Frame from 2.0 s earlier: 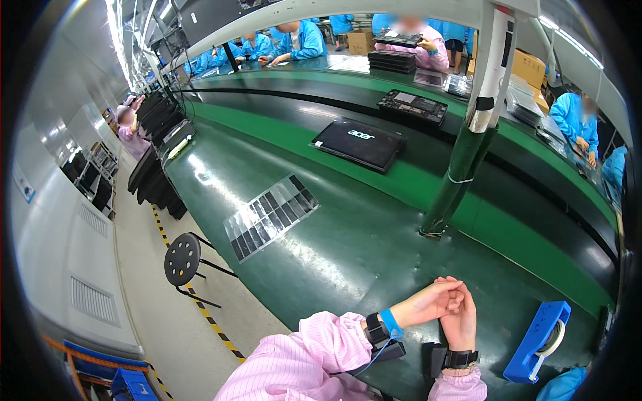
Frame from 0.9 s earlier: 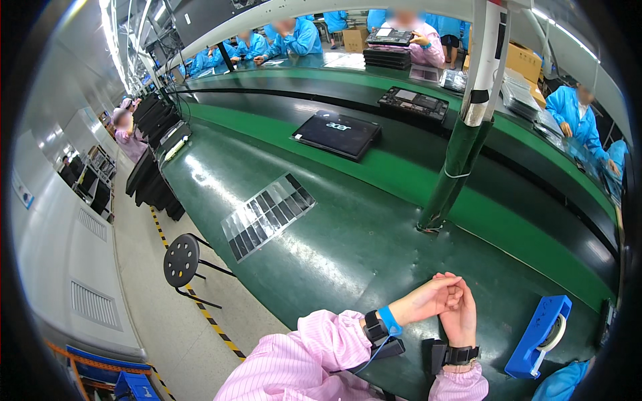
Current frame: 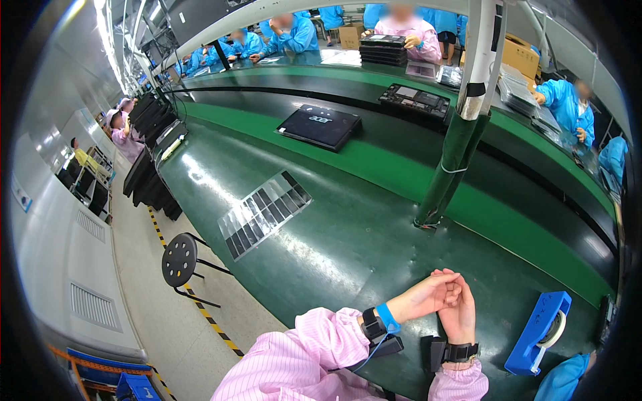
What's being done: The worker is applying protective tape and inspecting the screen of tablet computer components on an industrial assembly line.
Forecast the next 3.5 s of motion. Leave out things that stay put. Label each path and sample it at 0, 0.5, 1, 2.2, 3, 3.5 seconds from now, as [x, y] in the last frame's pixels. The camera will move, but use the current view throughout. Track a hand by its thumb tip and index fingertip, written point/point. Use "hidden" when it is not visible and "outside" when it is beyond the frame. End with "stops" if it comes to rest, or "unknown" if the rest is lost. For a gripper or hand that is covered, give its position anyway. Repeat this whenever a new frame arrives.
left hand: [454, 275]/[460, 279] [455, 274]/[457, 281] [454, 274]/[455, 281] [441, 264]/[444, 277] [441, 263]/[439, 278] [435, 258]/[431, 277]
right hand: [464, 278]/[447, 271] [462, 278]/[446, 271] [463, 280]/[446, 271] [450, 271]/[439, 282] [453, 269]/[441, 282] [444, 269]/[434, 283]

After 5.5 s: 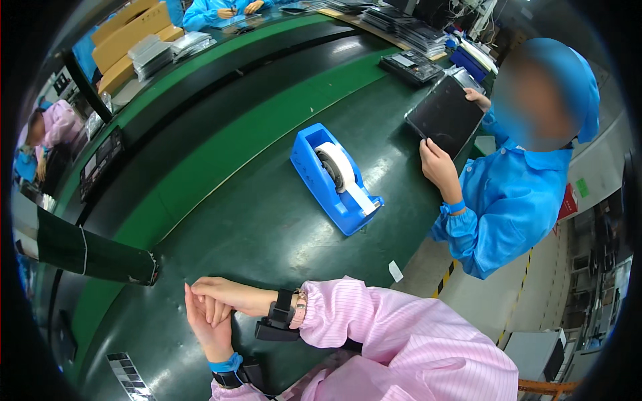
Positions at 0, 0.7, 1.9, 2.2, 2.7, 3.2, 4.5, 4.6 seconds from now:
black tablet with protective film: [445, 115] [445, 115] [229, 162] [200, 181] [269, 277] [288, 270] [298, 241] [303, 239]
left hand: [186, 286]/[198, 297] [185, 281]/[199, 293] [183, 169]/[185, 172] [153, 201]/[154, 201] [212, 306]/[213, 296] [230, 308]/[201, 292] [217, 334]/[167, 328] [222, 338]/[175, 337]
right hand: [196, 287]/[205, 300] [196, 276]/[205, 298] [218, 240]/[206, 256] [197, 289]/[203, 292] [321, 286]/[313, 256] [331, 259]/[330, 230] [354, 218]/[325, 210] [352, 220]/[323, 210]

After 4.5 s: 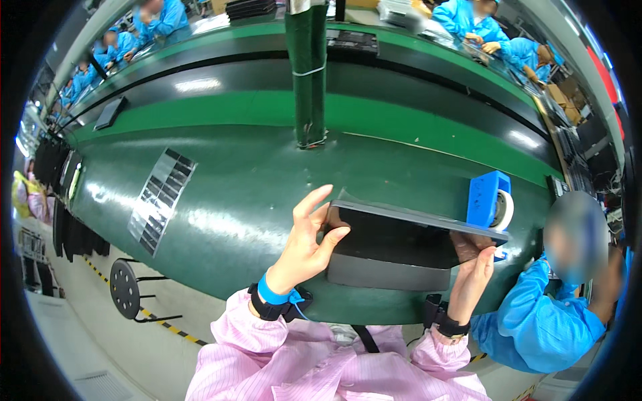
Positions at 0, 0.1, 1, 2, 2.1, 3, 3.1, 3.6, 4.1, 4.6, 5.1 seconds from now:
black tablet with protective film: [406, 236] [408, 237] [416, 244] [437, 251] [437, 253] [440, 251] [440, 249] [442, 245] [439, 242] [442, 249] [443, 249]
piece of white tape: hidden hidden hidden hidden hidden [499, 242] [499, 245] [491, 255] [477, 268] [522, 278] [523, 251]
left hand: [345, 230]/[322, 184] [345, 236]/[329, 196] [330, 246]/[319, 221] [330, 245]/[317, 220] [330, 245]/[318, 220] [332, 243]/[322, 216] [332, 243]/[322, 216] [331, 239]/[315, 213] [330, 242]/[315, 216] [330, 241]/[277, 186] [328, 241]/[277, 185]
right hand: [496, 248]/[480, 228] [495, 248]/[479, 227] [487, 253]/[476, 235] [495, 243]/[491, 246] [494, 243]/[491, 245] [504, 248]/[514, 244] [505, 252]/[512, 250] [492, 259]/[497, 261] [481, 271]/[485, 267] [522, 290]/[525, 276] [522, 257]/[531, 243]

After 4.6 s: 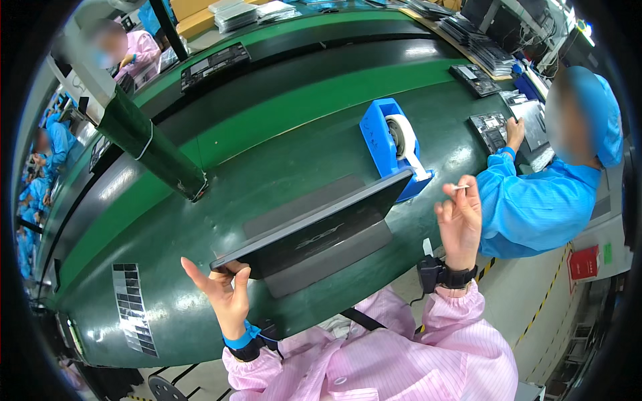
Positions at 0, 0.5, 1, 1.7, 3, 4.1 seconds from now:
black tablet with protective film: [316, 229] [316, 229] [318, 229] [353, 226] [373, 244] [375, 247]
piece of white tape: [460, 186] [438, 163] [424, 123] [434, 155] [392, 156] [419, 232]
left hand: [245, 268]/[175, 254] [243, 270]/[175, 254] [247, 274]/[182, 249] [361, 241]/[354, 194] [351, 257]/[362, 220] [358, 258]/[365, 230]
right hand: [468, 198]/[462, 182] [441, 169]/[444, 148] [399, 188]/[427, 131] [404, 209]/[438, 153] [399, 206]/[397, 162] [422, 230]/[430, 219]

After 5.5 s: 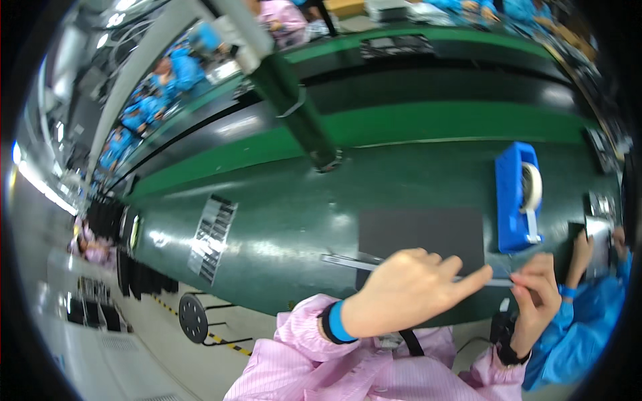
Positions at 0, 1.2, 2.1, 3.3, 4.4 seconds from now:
black tablet with protective film: [376, 269] [383, 252] [392, 252] [422, 263] [434, 252]
piece of white tape: [508, 282] [517, 269] [525, 269] hidden hidden
left hand: [451, 285]/[480, 269] [459, 279]/[478, 262] [463, 279]/[487, 232] [369, 283]/[342, 224] [334, 239]/[368, 249]
right hand: [508, 292]/[514, 279] [514, 276]/[522, 271] [531, 254]/[534, 227] [485, 282]/[491, 265] [528, 248]/[501, 245]

